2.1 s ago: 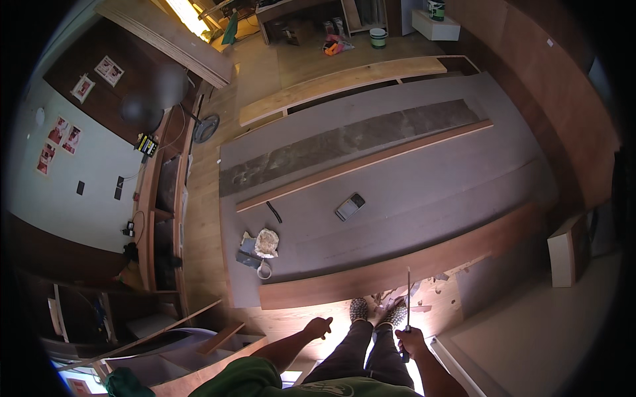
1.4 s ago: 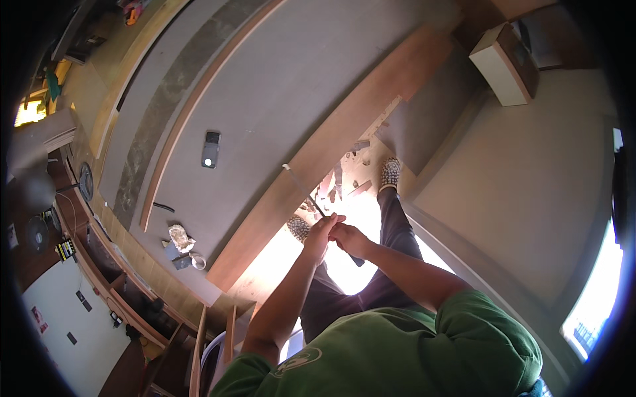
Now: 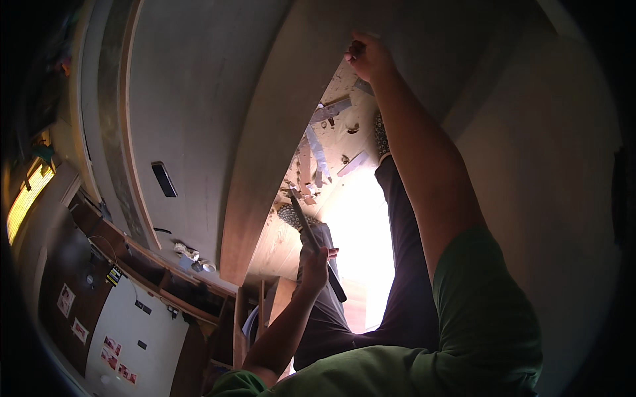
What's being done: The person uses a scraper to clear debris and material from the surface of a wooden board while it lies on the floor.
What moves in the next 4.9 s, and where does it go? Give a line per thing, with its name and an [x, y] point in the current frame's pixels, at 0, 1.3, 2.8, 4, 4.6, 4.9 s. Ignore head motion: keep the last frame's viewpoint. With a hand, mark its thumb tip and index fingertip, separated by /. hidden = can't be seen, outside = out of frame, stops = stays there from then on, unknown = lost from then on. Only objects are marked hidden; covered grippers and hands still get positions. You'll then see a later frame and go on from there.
long metal scraper with black handle: [316, 246] [316, 233] [402, 215] [342, 185] [354, 208] [346, 214]
left hand: [323, 247]/[334, 250] [328, 236]/[330, 223] [254, 259]/[242, 256] [285, 264]/[290, 252] [314, 261]/[297, 241] [310, 253]/[302, 241]
right hand: [353, 32]/[357, 37] [337, 269]/[334, 256] [404, 230]/[419, 235] [344, 203]/[348, 205] [352, 225]/[356, 225] [343, 226]/[347, 229]

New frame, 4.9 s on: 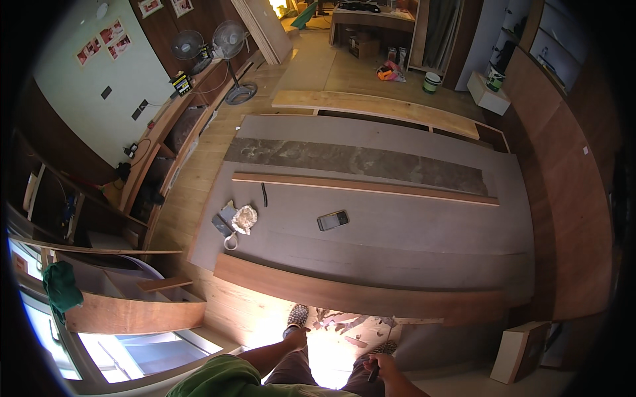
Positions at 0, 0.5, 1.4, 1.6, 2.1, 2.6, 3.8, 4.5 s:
long metal scraper with black handle: [382, 352] [380, 363] [385, 371] [389, 369] [397, 350] [391, 369] [410, 328] [397, 328]
left hand: [308, 342]/[309, 334] [313, 346]/[306, 328] [350, 329]/[346, 316] [346, 328]/[342, 318] [313, 333]/[306, 337] [325, 320]/[316, 323] [361, 317]/[383, 295] [345, 314]/[368, 295]
right hand: [371, 354]/[370, 357] [370, 363]/[368, 366] [374, 371]/[371, 374] [378, 373]/[376, 376] [390, 356]/[396, 355] [379, 368]/[382, 371] [410, 319]/[407, 319] [397, 318]/[394, 317]

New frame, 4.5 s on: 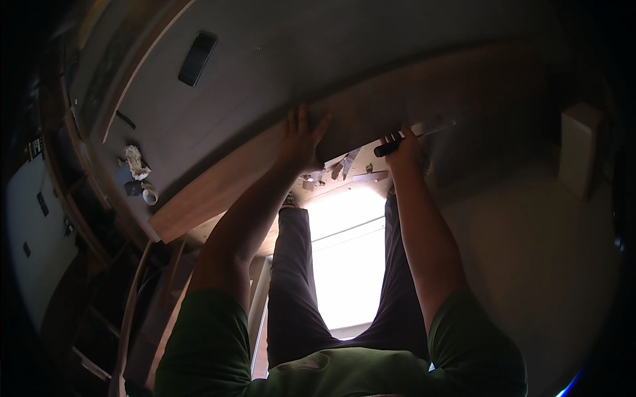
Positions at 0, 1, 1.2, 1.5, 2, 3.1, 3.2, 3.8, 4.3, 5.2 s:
long metal scraper with black handle: [413, 138] [395, 133] [391, 135] [387, 171] [402, 192] [396, 221] [378, 214] [378, 250] [441, 231] [481, 121]
left hand: [318, 165]/[330, 115] [300, 167]/[308, 116] [293, 164]/[302, 116] [292, 160]/[299, 116] [287, 176]/[297, 136] [343, 234]/[344, 210] [350, 239]/[351, 214] [271, 219]/[263, 214] [317, 205]/[302, 203] [407, 89]/[392, 57]
right hand: [404, 124]/[399, 122] [387, 123]/[384, 122] [384, 122]/[378, 122] [385, 153]/[379, 155] [391, 185]/[389, 189] [376, 246]/[378, 243] [368, 244]/[370, 239] [379, 254]/[367, 243] [437, 239]/[436, 226] [501, 107]/[492, 116]

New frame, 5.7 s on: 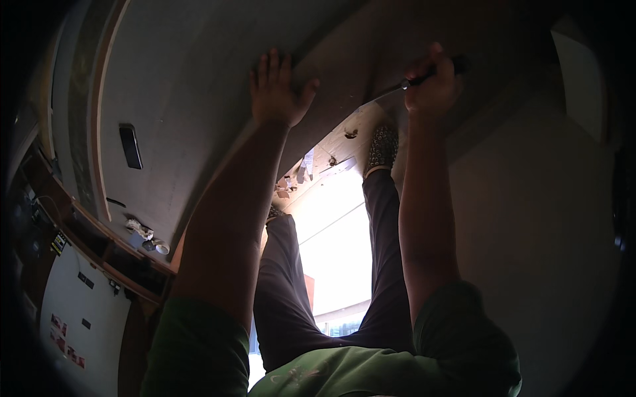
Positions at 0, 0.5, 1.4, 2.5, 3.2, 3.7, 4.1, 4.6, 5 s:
long metal scraper with black handle: [409, 82] [433, 151] [450, 83] [431, 77] [401, 89] [403, 95] [400, 107] [395, 110] [384, 118]
right hand: [435, 51]/[429, 66] [440, 161]/[438, 155] [446, 77]/[434, 82] [425, 70]/[412, 82] [392, 84]/[384, 96] [394, 88]/[389, 95] [397, 99]/[384, 105] [388, 101]/[377, 110] [380, 115]/[374, 124]

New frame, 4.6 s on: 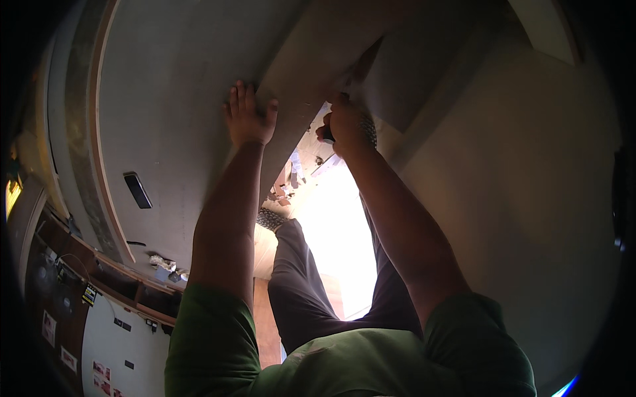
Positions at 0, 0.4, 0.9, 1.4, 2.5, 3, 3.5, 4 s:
long metal scraper with black handle: [343, 99] [336, 109] [349, 117] [432, 53] [388, 35] [384, 46] [378, 52] [367, 67]
right hand: [333, 94]/[328, 104] [332, 107]/[328, 118] [344, 120]/[338, 133] [416, 49]/[406, 53] [381, 34]/[375, 42] [379, 39]/[373, 51] [372, 48]/[370, 56] [362, 60]/[356, 72]

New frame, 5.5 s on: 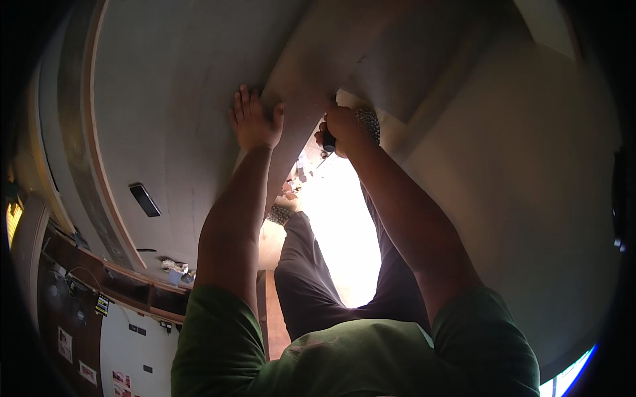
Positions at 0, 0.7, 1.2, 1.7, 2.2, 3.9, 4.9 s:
long metal scraper with black handle: [332, 111] [354, 137] [360, 111] [360, 88] [365, 74] [347, 93] [336, 99]
left hand: [280, 106]/[254, 90] [274, 102]/[247, 86] [300, 41]/[267, 20] [315, 37]/[280, 17] [316, 42]/[282, 22] [314, 41]/[280, 20] [311, 39]/[279, 18]
right hand: [331, 104]/[327, 117] [346, 148]/[345, 149] [357, 113]/[351, 104] [362, 85]/[358, 71] [361, 61]/[353, 58] [342, 95]/[343, 85] [327, 104]/[334, 93]

